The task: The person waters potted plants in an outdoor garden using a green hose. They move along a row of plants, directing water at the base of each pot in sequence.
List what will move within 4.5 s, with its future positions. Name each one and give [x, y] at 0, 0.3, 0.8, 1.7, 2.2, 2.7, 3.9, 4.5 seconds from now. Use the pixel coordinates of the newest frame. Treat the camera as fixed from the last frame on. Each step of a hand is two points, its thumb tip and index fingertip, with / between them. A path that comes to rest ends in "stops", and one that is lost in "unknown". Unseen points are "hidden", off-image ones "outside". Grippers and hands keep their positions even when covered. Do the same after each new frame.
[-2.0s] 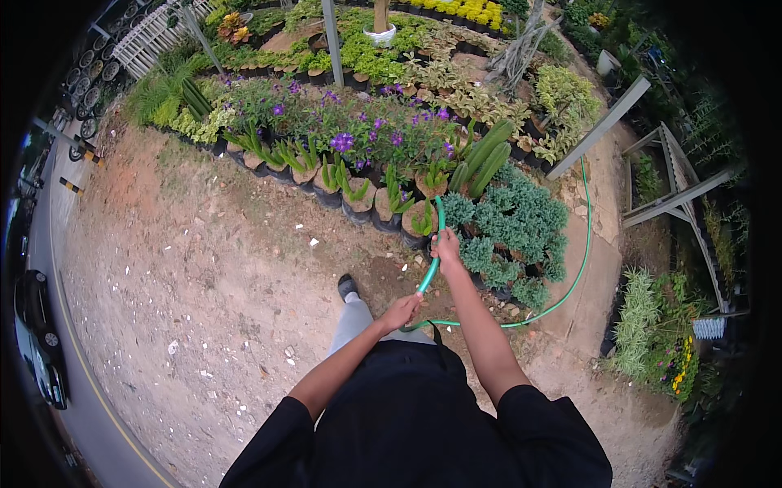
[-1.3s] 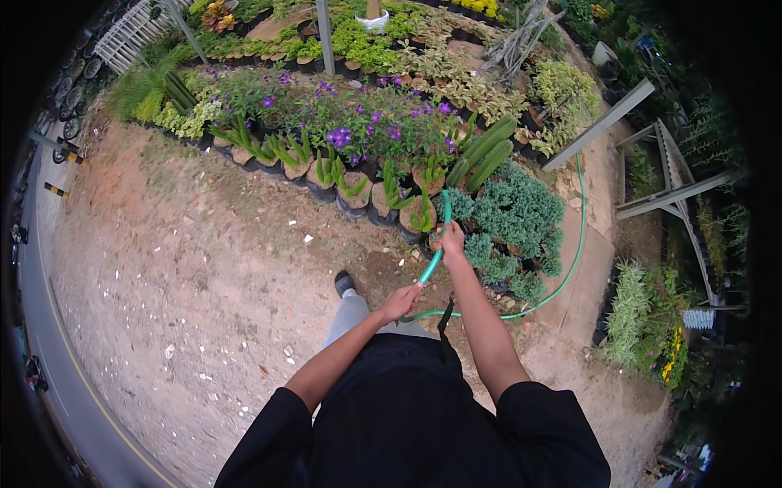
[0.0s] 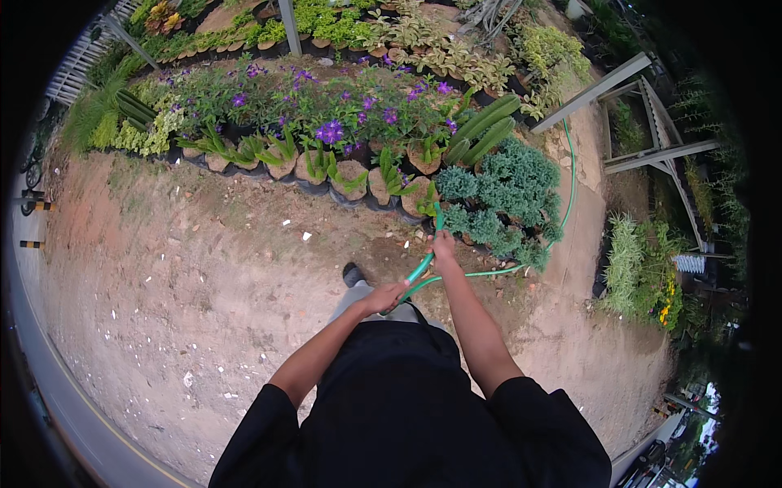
green garden hose: [422, 267] [413, 260] [412, 259] [437, 260] [445, 272] [437, 277] [390, 311] [374, 287]
left hand: [407, 280]/[397, 299] [398, 277]/[388, 295] [396, 274]/[385, 293] [426, 279]/[417, 297] [434, 291]/[424, 309] [428, 295]/[417, 313] [367, 260]/[367, 284] [381, 236]/[382, 262]
right hand: [439, 230]/[435, 230] [431, 225]/[429, 224] [433, 225]/[429, 224] [458, 221]/[455, 220] [463, 235]/[458, 233] [450, 236]/[443, 238] [471, 289]/[463, 294] [459, 275]/[454, 279]

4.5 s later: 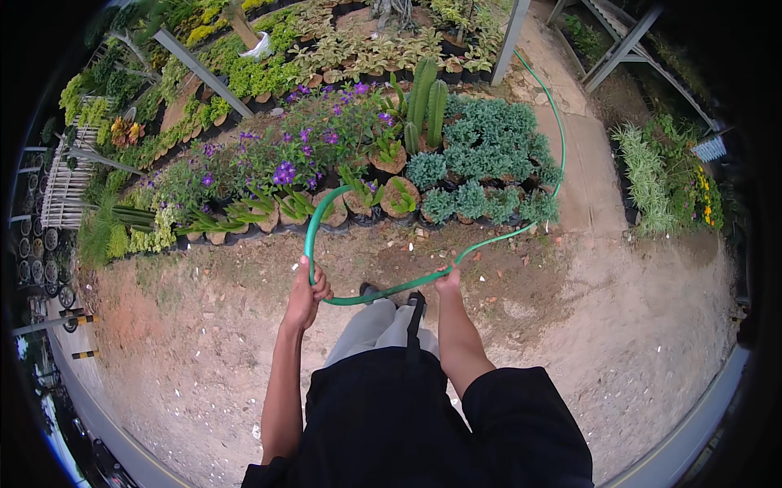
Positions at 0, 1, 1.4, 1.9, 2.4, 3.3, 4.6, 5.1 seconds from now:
green garden hose: [348, 301] [377, 315] [377, 303] [368, 305] [348, 248] [335, 217] stops
left hand: [303, 256]/[316, 278] [316, 247]/[332, 269] [318, 225]/[328, 247] [332, 232]/[340, 255] [340, 257]/[342, 275] [332, 258]/[328, 275] [327, 255]/[324, 271] [323, 259]/[320, 272]
right hand: [455, 260]/[449, 265] [511, 385]/[504, 388] [505, 361]/[499, 364] [474, 320]/[475, 319] [345, 226]/[349, 228] [339, 223]/[335, 228] stops

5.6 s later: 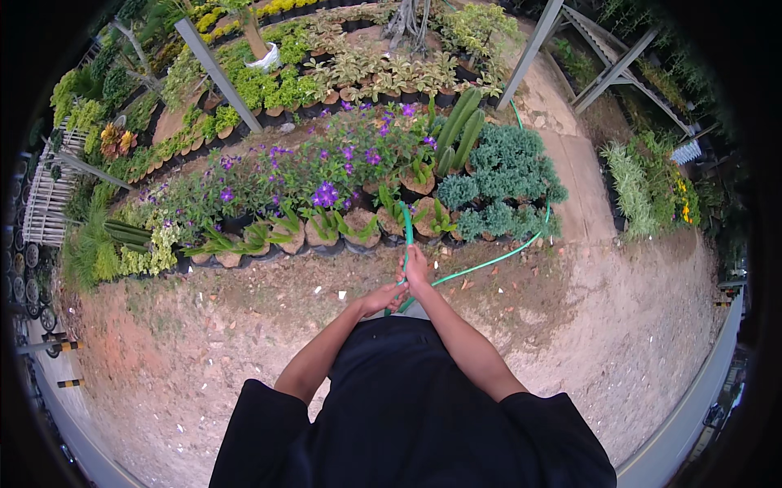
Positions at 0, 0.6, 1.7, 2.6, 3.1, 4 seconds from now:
green garden hose: [409, 238] [413, 242] [420, 183] [413, 189] stops
left hand: [407, 283]/[402, 297] [411, 285]/[404, 300] [423, 235]/[426, 258] [415, 241]/[409, 265] stops
right hand: [411, 245]/[404, 249] [412, 250]/[407, 253] [424, 189]/[415, 188] [416, 197]/[412, 192] stops

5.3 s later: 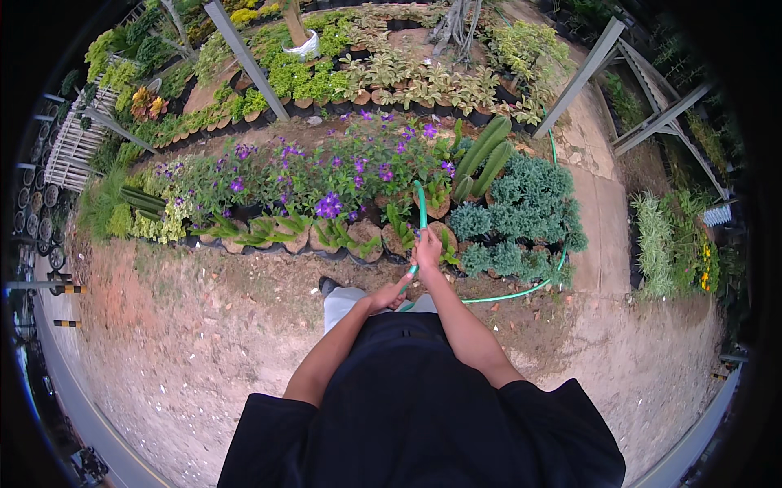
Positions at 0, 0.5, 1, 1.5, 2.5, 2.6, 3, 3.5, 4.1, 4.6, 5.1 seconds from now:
green garden hose: [423, 221] [421, 216] [416, 207] [415, 205] [408, 217] [407, 217] [404, 216] [401, 214] [399, 215] [399, 217] [412, 220]
left hand: [409, 273]/[396, 295] [409, 267]/[397, 290] [405, 260]/[393, 281] [403, 258]/[391, 280] [401, 270]/[391, 293] [401, 270]/[391, 293] [400, 268]/[390, 292] [397, 266]/[387, 290] [395, 266]/[384, 291] [396, 268]/[385, 293] [406, 270]/[392, 292]
right hand: [425, 228]/[420, 223] [422, 222]/[418, 217] [418, 214]/[416, 209] [416, 214]/[413, 207] [409, 225]/[406, 220] [409, 224]/[406, 220] [406, 223]/[403, 218] [403, 221]/[400, 217] [401, 222]/[396, 221] [402, 224]/[398, 222] [415, 227]/[411, 222]

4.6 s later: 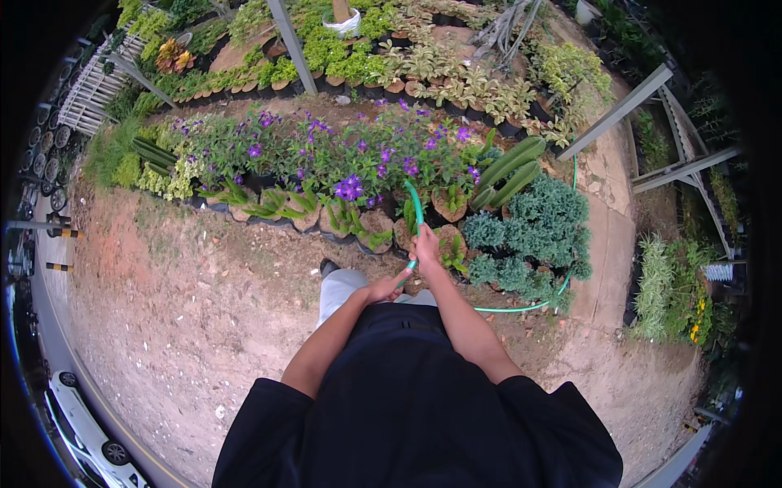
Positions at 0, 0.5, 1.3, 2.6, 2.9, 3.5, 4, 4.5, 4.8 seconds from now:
green garden hose: [420, 217] [433, 223] [438, 224] [437, 226] [419, 243] [409, 254] [412, 257] [407, 256] [403, 256]
left hand: [408, 268]/[393, 290] [418, 272]/[400, 291] [422, 274]/[403, 292] [422, 275]/[404, 294] [414, 290]/[398, 313] [407, 301]/[393, 323] stops
right hand: [422, 225]/[417, 222] [434, 229]/[430, 224] [439, 232]/[433, 228] [438, 233]/[430, 230] [422, 248]/[414, 247] [411, 257]/[404, 254] [413, 260]/[406, 257] [409, 259]/[402, 256] [406, 259]/[399, 258]

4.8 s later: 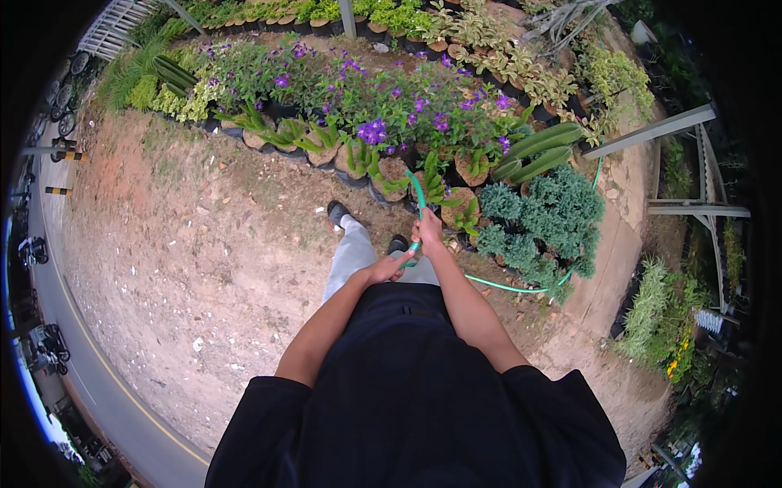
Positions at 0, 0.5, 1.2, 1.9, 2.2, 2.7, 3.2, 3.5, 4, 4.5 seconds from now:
green garden hose: [422, 204] [410, 198] [405, 193] [412, 197] [417, 192] [423, 194] [430, 206] [430, 215] [419, 221] [416, 223]
left hand: [413, 250]/[394, 272] [404, 245]/[387, 269] [398, 241]/[383, 265] [402, 244]/[386, 268] [406, 238]/[388, 261] [410, 240]/[391, 261] [417, 250]/[396, 271] [417, 259]/[395, 279] [412, 264]/[389, 285] [413, 266]/[391, 288]
right hand: [423, 208]/[416, 206] [412, 204]/[405, 202] [407, 198]/[400, 200] [413, 202]/[406, 202] [418, 197]/[411, 194] [424, 199]/[417, 196] [430, 212]/[424, 214] [429, 220]/[422, 218] [421, 226]/[416, 232] [417, 228]/[414, 233]

